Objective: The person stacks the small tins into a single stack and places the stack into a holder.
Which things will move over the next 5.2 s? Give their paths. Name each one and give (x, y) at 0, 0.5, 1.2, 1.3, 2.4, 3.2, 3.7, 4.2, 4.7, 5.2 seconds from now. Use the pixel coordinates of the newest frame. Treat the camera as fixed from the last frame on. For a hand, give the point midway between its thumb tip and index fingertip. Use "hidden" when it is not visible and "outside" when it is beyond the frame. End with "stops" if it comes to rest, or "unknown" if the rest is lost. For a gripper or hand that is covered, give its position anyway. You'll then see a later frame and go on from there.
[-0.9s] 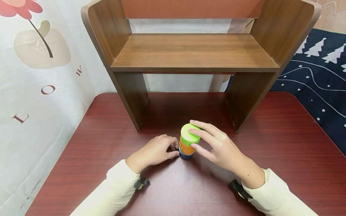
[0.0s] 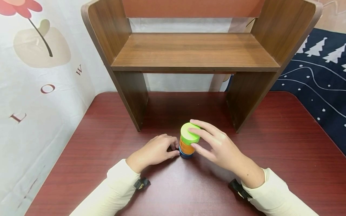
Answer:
right hand: (185, 138) (185, 139) (187, 136) (188, 135) (202, 126) (196, 136) (193, 143) (192, 145) stops

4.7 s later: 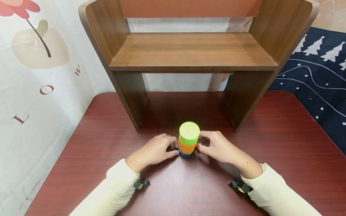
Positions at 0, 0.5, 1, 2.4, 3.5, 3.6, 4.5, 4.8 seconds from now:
left hand: (173, 152) (173, 152) (173, 152) (173, 152) (174, 135) (175, 132) (180, 138) (180, 138)
right hand: (191, 145) (190, 146) (189, 148) (183, 152) stops

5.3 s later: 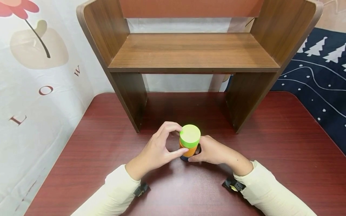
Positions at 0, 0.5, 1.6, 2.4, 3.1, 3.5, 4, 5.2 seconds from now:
green round tin: (190, 136) (189, 134) (186, 128) (184, 130) (184, 129) stops
stack of orange and blue tins: (188, 152) (188, 151) (189, 147) stops
left hand: (180, 141) (179, 140) (175, 134) (174, 135) (173, 135) stops
right hand: (183, 155) (184, 155) (182, 149) stops

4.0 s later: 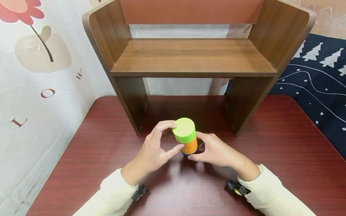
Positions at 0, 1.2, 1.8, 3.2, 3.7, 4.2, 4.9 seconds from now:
green round tin: (184, 130) (184, 128) (184, 127) (187, 119) (189, 119) (191, 116) (189, 101)
stack of orange and blue tins: (189, 148) (188, 147) (189, 146) (192, 141) (193, 142) (195, 140) (194, 127)
left hand: (175, 136) (173, 135) (174, 134) (177, 125) (177, 126) (178, 123) (177, 108)
right hand: (183, 151) (182, 151) (183, 152) (186, 145) (187, 146) (188, 144) (187, 134)

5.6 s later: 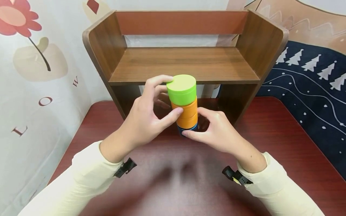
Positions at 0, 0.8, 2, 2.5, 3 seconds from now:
green round tin: (182, 89) (181, 68) (186, 34) (185, 22) (186, 16)
stack of orange and blue tins: (187, 116) (186, 101) (188, 75) (187, 66) (187, 59)
left hand: (172, 96) (171, 76) (178, 48) (176, 37) (177, 31)
right hand: (180, 126) (179, 112) (182, 89) (180, 80) (179, 72)

